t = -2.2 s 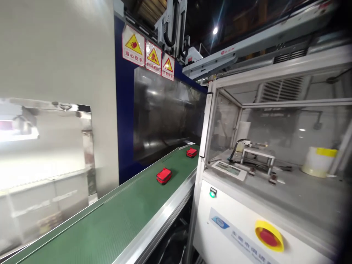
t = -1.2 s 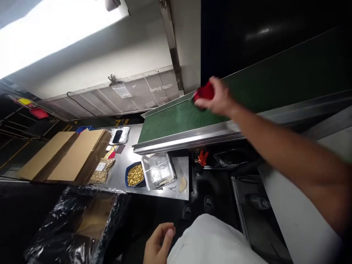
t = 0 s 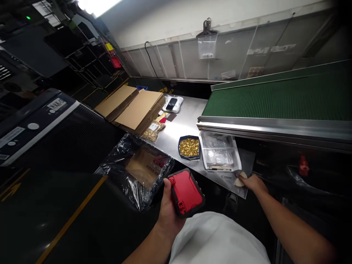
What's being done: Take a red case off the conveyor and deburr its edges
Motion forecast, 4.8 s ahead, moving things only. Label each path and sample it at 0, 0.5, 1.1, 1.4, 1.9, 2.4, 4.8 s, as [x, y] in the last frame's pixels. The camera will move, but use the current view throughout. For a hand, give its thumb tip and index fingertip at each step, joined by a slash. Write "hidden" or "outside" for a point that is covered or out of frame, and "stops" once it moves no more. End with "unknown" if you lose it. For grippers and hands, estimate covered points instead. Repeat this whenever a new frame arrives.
red case with black trim: [186, 192] [193, 184] [190, 177] [189, 180] [194, 185] [200, 183] [201, 203]
flat beige scraper: [240, 180] [250, 186] [234, 180] [215, 189] [207, 178] [214, 170] [236, 180]
left hand: [165, 176]/[188, 176] [174, 171]/[195, 171] [171, 168]/[191, 166] [168, 171]/[192, 171] [174, 173]/[192, 170] [182, 170]/[199, 172] [199, 216]/[201, 179]
right hand: [236, 172]/[251, 177] [247, 177]/[251, 184] [225, 185]/[223, 177] [208, 194]/[203, 183] [201, 188]/[197, 182] [206, 182]/[203, 177] [235, 177]/[240, 173]

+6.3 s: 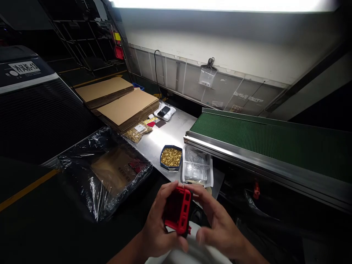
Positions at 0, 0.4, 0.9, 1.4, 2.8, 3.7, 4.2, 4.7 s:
red case with black trim: [178, 210] [181, 207] [181, 212] [179, 218] [181, 204] [185, 201] [179, 213] [174, 210]
left hand: [185, 249]/[175, 184] [167, 214]/[174, 183] [174, 224]/[182, 189] [177, 197]/[181, 196] [166, 191]/[177, 182] [169, 184]/[171, 195] [167, 184]/[177, 191] [160, 185]/[169, 193]
right hand: [196, 235]/[188, 189] [183, 231]/[187, 187] [188, 223]/[186, 192] [187, 229]/[187, 196] [182, 205]/[177, 198] [185, 205]/[186, 188] [182, 213]/[175, 202] [179, 230]/[171, 208]

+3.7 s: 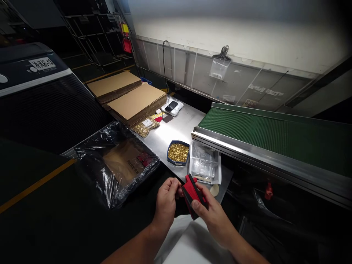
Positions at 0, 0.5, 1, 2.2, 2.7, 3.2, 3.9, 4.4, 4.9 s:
red case with black trim: [193, 197] [186, 207] [182, 204] [183, 205] [184, 202] [186, 202] [179, 195] [187, 192] [184, 193]
left hand: [177, 179]/[178, 189] [175, 179]/[184, 186] [169, 179]/[177, 188] [166, 175]/[177, 185] [167, 175]/[177, 186] [171, 174]/[180, 185] [159, 177]/[169, 179] [166, 177]/[177, 173] [170, 174]/[178, 173]
right hand: [193, 201]/[193, 184] [190, 208]/[183, 196] [187, 224]/[180, 203] [185, 239]/[190, 197] [186, 226]/[188, 194] [191, 223]/[188, 193] [190, 218]/[190, 187] [191, 206]/[193, 184] [191, 204]/[192, 187]

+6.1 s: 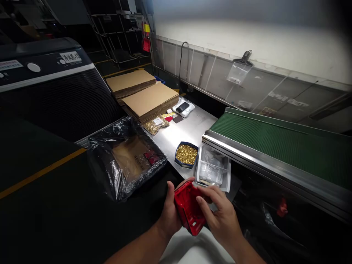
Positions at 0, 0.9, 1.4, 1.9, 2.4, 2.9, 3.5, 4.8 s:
red case with black trim: [190, 208] [179, 226] [180, 221] [186, 207] [187, 206] [189, 208] [191, 213] [183, 212]
small metal clippers: hidden [212, 195] [208, 190] [198, 184] [191, 191] [189, 193] [193, 193] [205, 191]
left hand: [169, 181]/[193, 179] [174, 195]/[180, 204] [175, 192]/[181, 199] [172, 178]/[188, 180] [173, 175]/[190, 177] [175, 178]/[193, 180] [179, 179]/[196, 183] [171, 180]/[190, 184]
right hand: [200, 198]/[197, 189] [211, 197]/[211, 195] [206, 192]/[206, 193] [197, 187]/[193, 188] [190, 195]/[186, 196] [190, 196]/[186, 201] [195, 198]/[190, 198] [207, 191]/[206, 191]

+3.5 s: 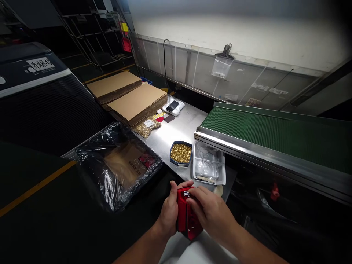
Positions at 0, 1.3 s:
red case with black trim: [189, 213] [180, 214]
small metal clippers: [188, 194] [203, 187]
left hand: [173, 180]/[191, 182] [165, 183]/[185, 185]
right hand: [190, 198]/[186, 199] [205, 187]/[204, 187]

